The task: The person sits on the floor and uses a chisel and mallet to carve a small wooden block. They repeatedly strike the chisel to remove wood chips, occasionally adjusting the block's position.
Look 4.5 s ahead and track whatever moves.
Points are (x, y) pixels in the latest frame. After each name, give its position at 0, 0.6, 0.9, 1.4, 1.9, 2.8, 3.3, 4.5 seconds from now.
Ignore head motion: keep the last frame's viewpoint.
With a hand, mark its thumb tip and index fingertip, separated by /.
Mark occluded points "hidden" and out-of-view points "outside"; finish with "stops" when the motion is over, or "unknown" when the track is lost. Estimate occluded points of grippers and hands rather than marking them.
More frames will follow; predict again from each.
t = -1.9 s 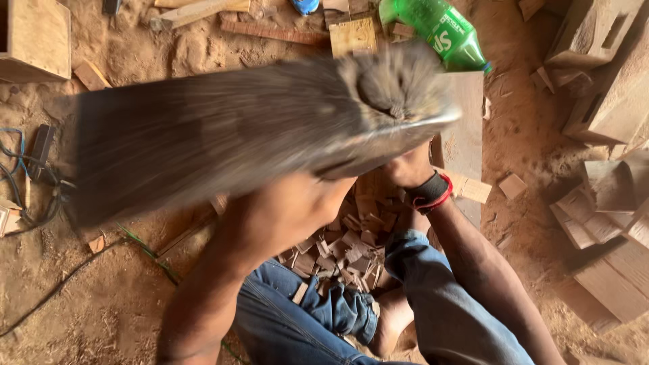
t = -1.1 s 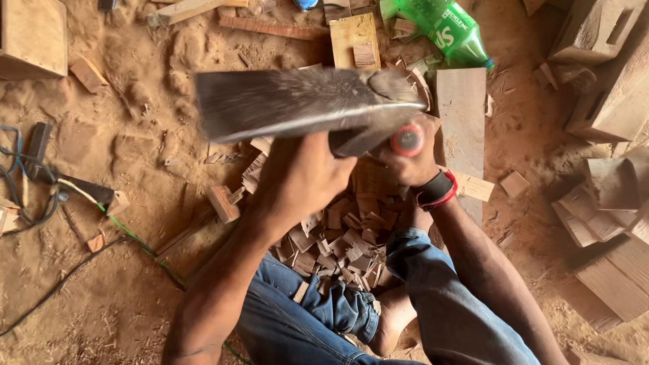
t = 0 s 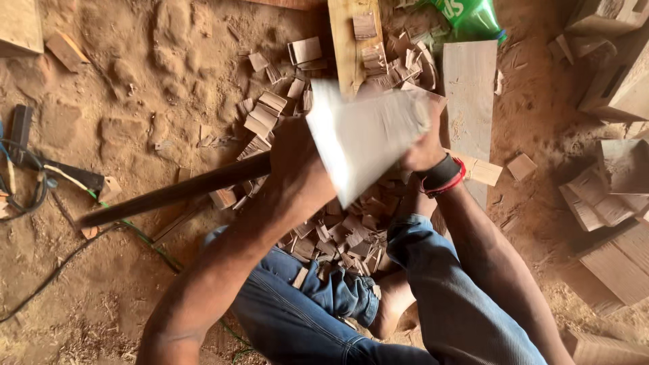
steel adze with dark wooden handle: (340, 145) (291, 157) (293, 177) (318, 127) (334, 124) (208, 163) (185, 182) (216, 168)
wide chisel with orange handle: (424, 95) (430, 26) (402, 39) hidden hidden (446, 150) (505, 110) (505, 110)
notched wooden block: (469, 167) (469, 167) (469, 167) (469, 167) (469, 167) (427, 158) (407, 119) (421, 144)
left hand: (357, 138)/(347, 136) (351, 154)/(330, 142) (344, 170)/(324, 167) (345, 140)/(333, 126) (354, 141)/(357, 124) (284, 142)/(278, 148) (250, 146)/(226, 141) (296, 142)/(299, 154)
right hand: (385, 137)/(392, 103) (402, 51)/(413, 53) (375, 65)/(395, 69) (382, 132)/(387, 97) (393, 142)/(390, 108) (408, 146)/(406, 136) (407, 128)/(422, 82) (417, 161)/(426, 128)

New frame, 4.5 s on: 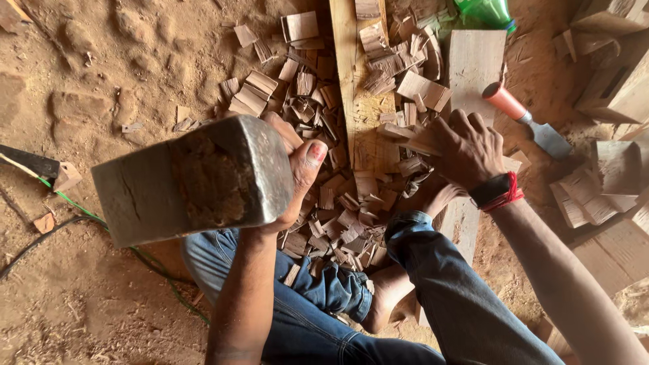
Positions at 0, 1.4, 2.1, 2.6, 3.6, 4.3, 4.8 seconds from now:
steel adze with dark wooden handle: (208, 177) (370, 152) (364, 152) (345, 144) (344, 124) (391, 106) (392, 93)
notched wooden block: (431, 145) (443, 143) (444, 144) (495, 132) (428, 148) stops
left hand: (305, 149)/(305, 159) (357, 193)/(365, 200) (345, 194)/(345, 207) (331, 182)/(340, 205) (332, 199)/(343, 199) (373, 191)/(376, 195) (368, 193)/(374, 194)
right hand: (422, 159)/(434, 125) (416, 152)/(442, 116) (427, 160)/(453, 133) (471, 144)/(509, 128) (407, 160)/(430, 133) (411, 160)/(433, 137) (415, 159)/(434, 136)

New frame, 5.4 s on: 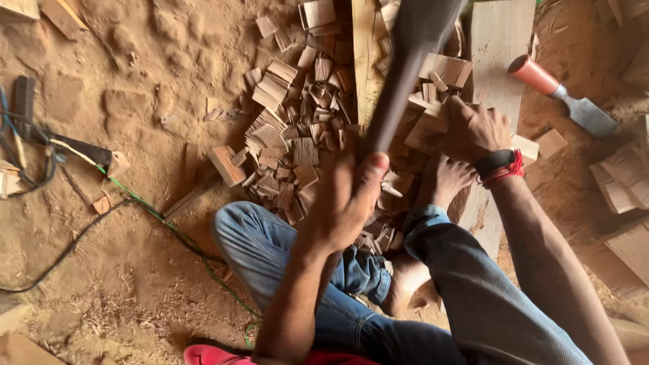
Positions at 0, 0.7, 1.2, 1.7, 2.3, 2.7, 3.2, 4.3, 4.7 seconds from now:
steel adze with dark wooden handle: (401, 81) (396, 114) (404, 112) (397, 118) (392, 134) (403, 83) (403, 53) (415, 86) (406, 46)
left hand: (376, 163)/(382, 172) (385, 157)/(389, 164) (386, 157)/(386, 173) (384, 152)/(385, 171) (381, 162)/(381, 178) (382, 156)/(388, 165) (376, 149)/(382, 161) (386, 157)/(391, 169) (372, 150)/(382, 158)

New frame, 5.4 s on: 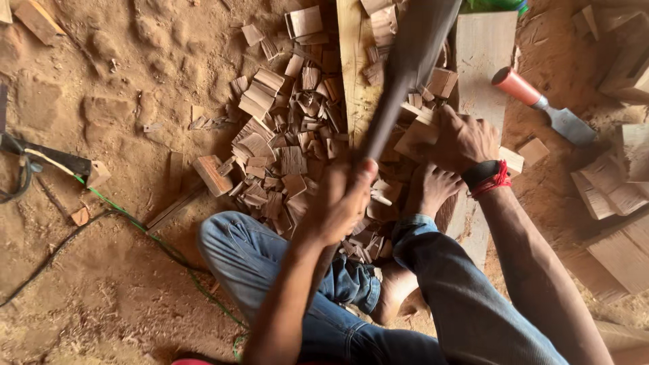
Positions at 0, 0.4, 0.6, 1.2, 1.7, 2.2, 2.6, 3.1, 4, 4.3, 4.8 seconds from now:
steel adze with dark wooden handle: (396, 96) (394, 58) (389, 129) (382, 131) (387, 138) (394, 103) (385, 64) (373, 61) (380, 130) (376, 62) (360, 136)
left hand: (367, 160)/(375, 176) (354, 158)/(366, 163) (375, 164)/(379, 178) (368, 165)/(377, 178) (376, 168)/(377, 187) (367, 168)/(371, 176) (348, 173)/(358, 177) (343, 163)/(356, 172) (371, 166)/(372, 182) (348, 162)/(357, 172) (350, 182)/(351, 193)
right hand: (412, 146)/(441, 123) (416, 147)/(442, 122) (418, 144)/(442, 119) (418, 149)/(444, 117) (415, 148)/(442, 117) (416, 147)/(443, 125) (418, 146)/(445, 124) (420, 145)/(447, 121) (417, 142)/(445, 116) (417, 141)/(445, 113) (424, 137)/(446, 109)

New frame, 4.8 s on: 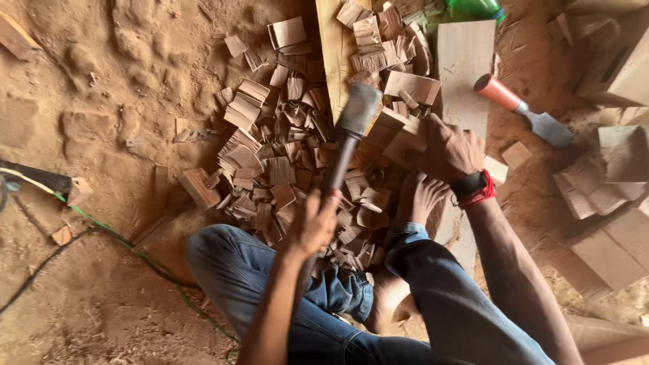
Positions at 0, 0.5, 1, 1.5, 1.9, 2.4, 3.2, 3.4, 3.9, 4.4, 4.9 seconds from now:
steel adze with dark wooden handle: (346, 149) (340, 156) (343, 155) (340, 153) (348, 115) (365, 101) (384, 132) (390, 95) (389, 82) (374, 111) (378, 127)
notched wooden block: (411, 142) (422, 135) (416, 145) (416, 149) (413, 147) stops
left hand: (338, 195)/(339, 205) (329, 197)/(330, 211) (333, 199)/(336, 208) (334, 201)/(340, 205) (331, 205)/(346, 203) (347, 198)/(357, 200) (372, 188)/(375, 199) (360, 192)/(368, 194) (357, 180)/(363, 189) (359, 180)/(362, 194) (367, 181)/(366, 193)
right hand: (408, 148)/(428, 121) (405, 150)/(425, 116) (404, 165)/(428, 122) (401, 165)/(425, 135) (402, 163)/(424, 137) (402, 161)/(428, 137) (403, 161)/(429, 129) (403, 160)/(432, 138) (404, 156)/(432, 136) (406, 156)/(432, 133) (406, 155)/(434, 131)

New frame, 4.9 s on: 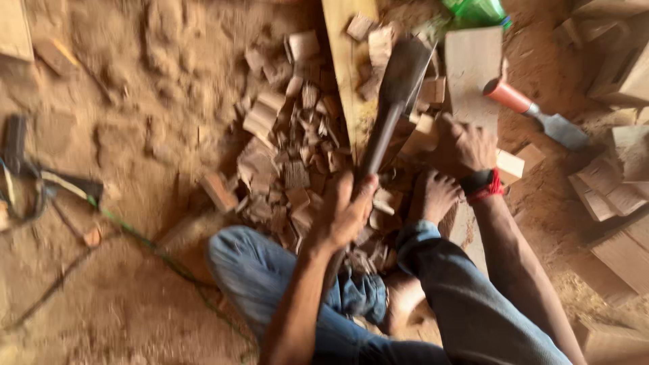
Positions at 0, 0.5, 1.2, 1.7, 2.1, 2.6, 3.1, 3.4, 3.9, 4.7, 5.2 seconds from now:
steel adze with dark wooden handle: (386, 122) (384, 139) (388, 86) (405, 107) (404, 130) (405, 103) (402, 82) (389, 119) (394, 143) (323, 170) (304, 191)
notched wooden block: (426, 142) (428, 141) (427, 137) (430, 138) (433, 138) (432, 138) (433, 135) (434, 137) (442, 136) (433, 137) (449, 144)
left hand: (375, 174)/(374, 187) (373, 177)/(376, 187) (368, 167)/(374, 174) (383, 170)/(384, 183) (386, 172)/(385, 182) (380, 171)/(379, 187) (371, 173)/(371, 185) (373, 172)/(376, 186) (380, 182)/(384, 191) (306, 218)/(299, 215) (298, 230)/(285, 221)
right hand: (414, 153)/(442, 129) (414, 153)/(442, 129) (416, 156)/(444, 124) (416, 155)/(444, 133) (419, 153)/(448, 131) (417, 156)/(446, 132) (417, 155)/(449, 129) (418, 156)/(452, 130) (419, 150)/(452, 124) (414, 144)/(433, 110) (426, 107)/(439, 92)

